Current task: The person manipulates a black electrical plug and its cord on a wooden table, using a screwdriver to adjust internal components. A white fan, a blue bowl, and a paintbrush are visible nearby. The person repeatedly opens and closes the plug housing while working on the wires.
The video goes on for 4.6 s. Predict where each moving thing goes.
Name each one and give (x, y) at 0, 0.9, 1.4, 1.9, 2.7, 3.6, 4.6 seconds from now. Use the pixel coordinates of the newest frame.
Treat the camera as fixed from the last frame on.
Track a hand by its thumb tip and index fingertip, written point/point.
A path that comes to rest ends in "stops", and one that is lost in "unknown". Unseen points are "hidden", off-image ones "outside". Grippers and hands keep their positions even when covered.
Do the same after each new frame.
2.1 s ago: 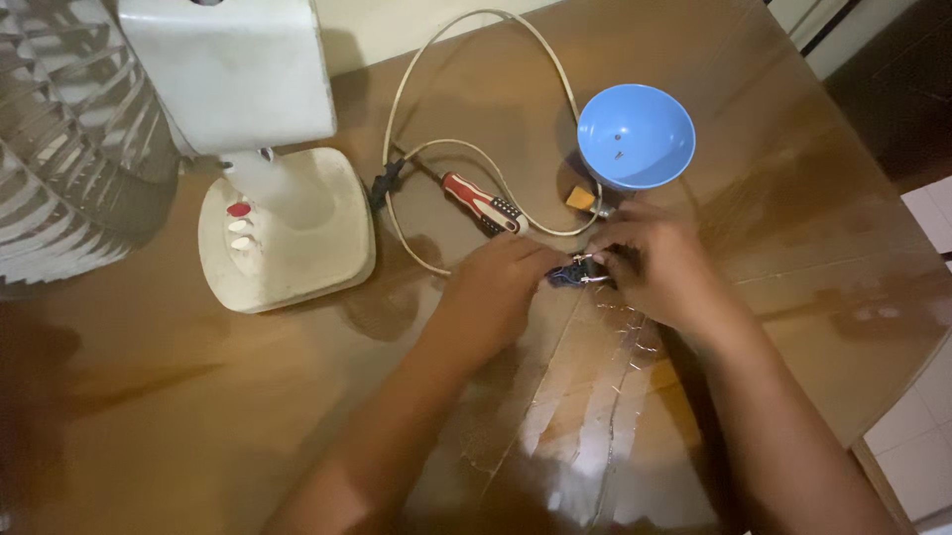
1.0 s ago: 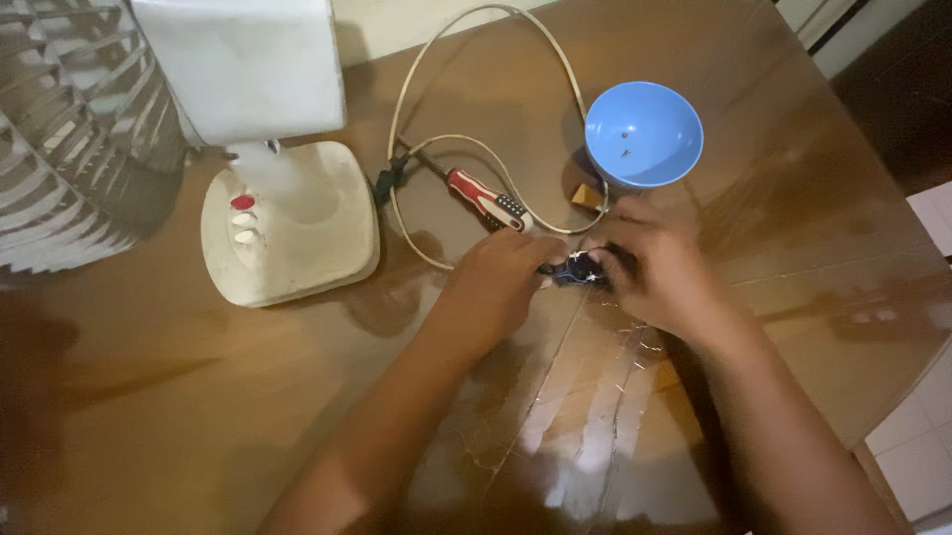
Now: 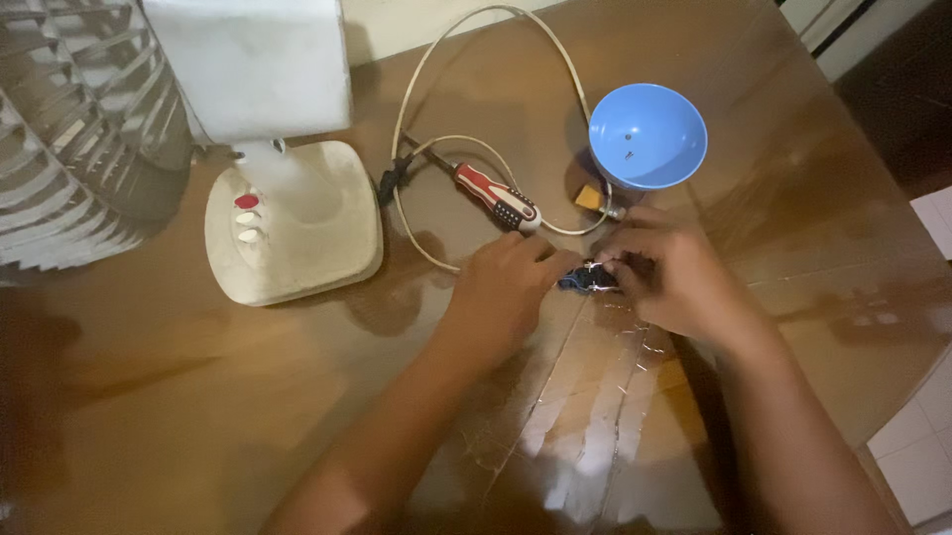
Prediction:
right hand: (620, 272)/(601, 255) (618, 272)/(609, 259) (619, 271)/(606, 259) (620, 268)/(604, 255) (617, 268)/(606, 256) (617, 292)/(608, 280) (615, 291)/(606, 279)

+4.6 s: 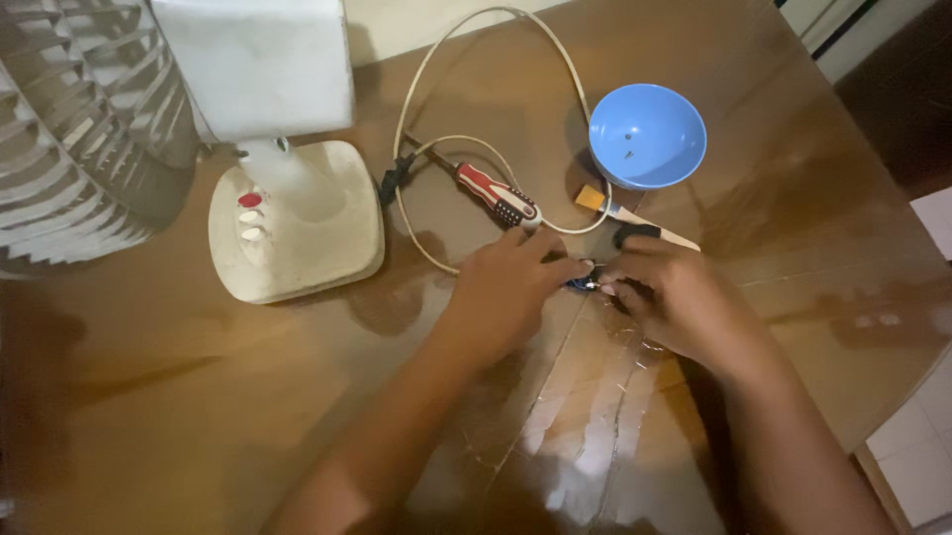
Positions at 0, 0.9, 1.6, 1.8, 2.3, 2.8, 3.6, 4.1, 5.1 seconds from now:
left hand: (549, 286)/(584, 268) (567, 296)/(583, 265) (565, 295)/(584, 269) (564, 293)/(582, 271) (561, 295)/(582, 267) (567, 295)/(585, 270) (577, 297)/(578, 268) (584, 289)/(580, 268) (582, 288)/(581, 261)
right hand: (614, 291)/(604, 280) (615, 296)/(606, 286) (613, 293)/(603, 282) (615, 295)/(605, 284) (611, 291)/(601, 283) (626, 295)/(611, 265) (619, 294)/(604, 281) (637, 265)/(622, 251) (621, 293)/(605, 278)

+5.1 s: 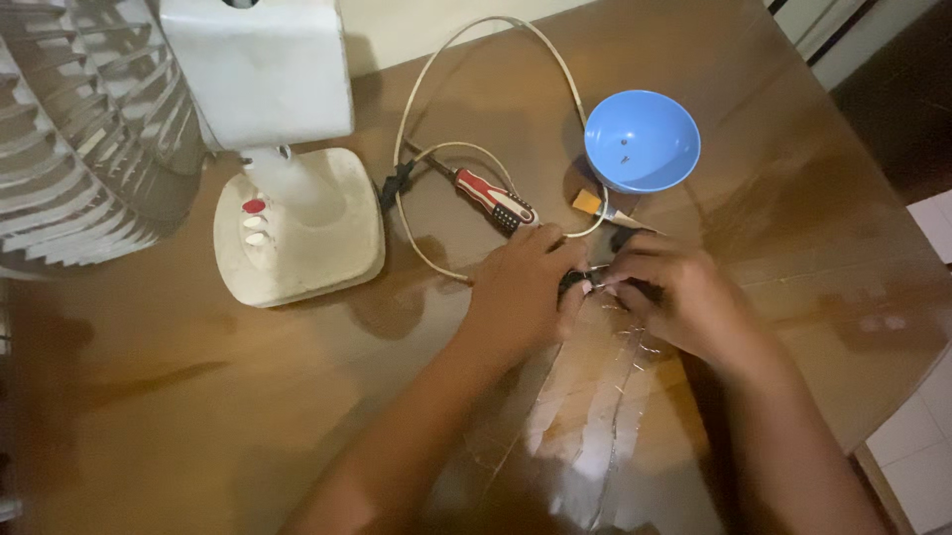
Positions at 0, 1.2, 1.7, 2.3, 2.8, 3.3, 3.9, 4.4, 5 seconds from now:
left hand: (581, 290)/(580, 264) (569, 293)/(571, 276) (566, 292)/(575, 278) (567, 288)/(575, 275) (575, 297)/(574, 274) (579, 295)/(569, 278) (576, 290)/(570, 285) (569, 294)/(565, 276) (575, 289)/(571, 275)

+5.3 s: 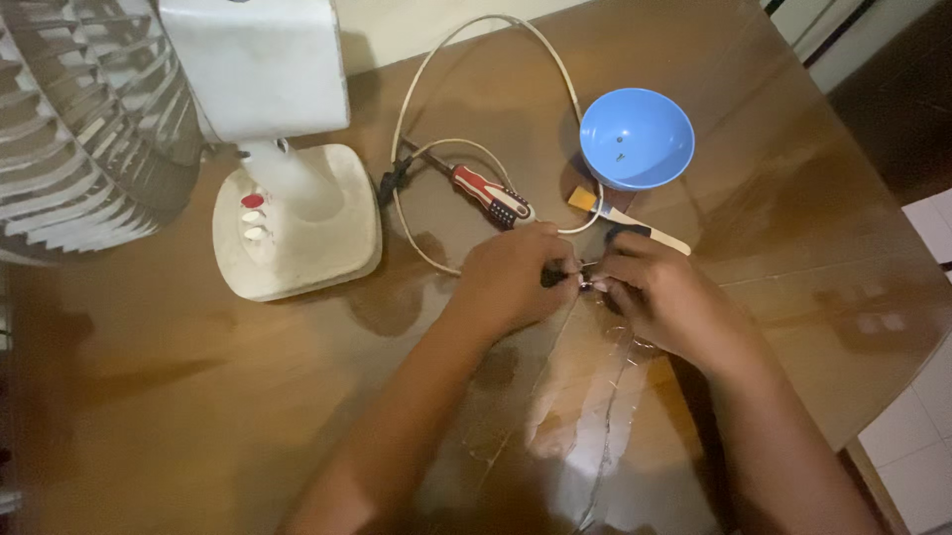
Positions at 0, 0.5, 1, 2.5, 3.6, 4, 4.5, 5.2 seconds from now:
right hand: (606, 292)/(596, 282) (610, 291)/(595, 279) (604, 292)/(602, 282) (629, 294)/(603, 273) (613, 294)/(600, 283) (620, 298)/(604, 285) (617, 293)/(604, 280) (607, 288)/(604, 279)

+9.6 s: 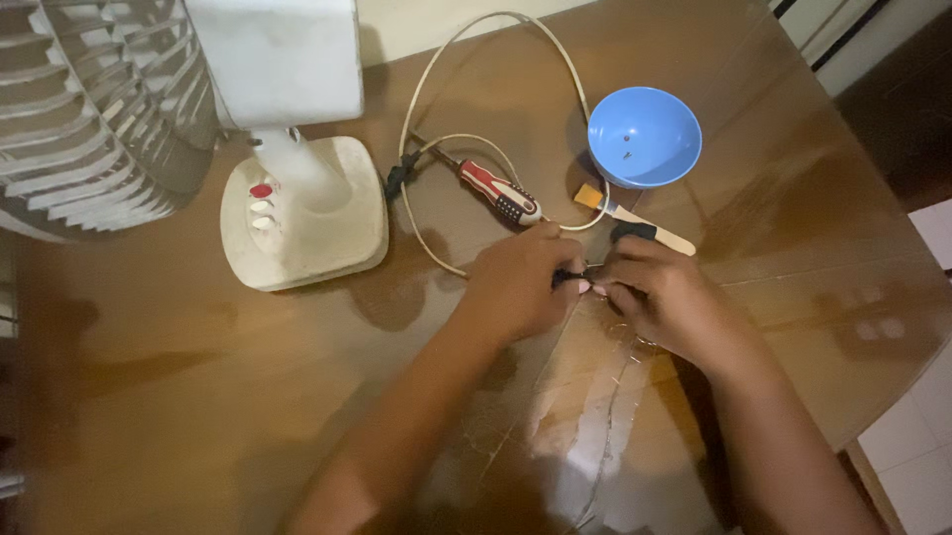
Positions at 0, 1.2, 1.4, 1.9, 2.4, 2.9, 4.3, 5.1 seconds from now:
left hand: (581, 287)/(569, 272) (579, 287)/(573, 273) (576, 286)/(571, 274) (574, 288)/(565, 277) (562, 282)/(570, 275) (574, 297)/(571, 275) (569, 298)/(568, 275) (569, 282)/(566, 279)

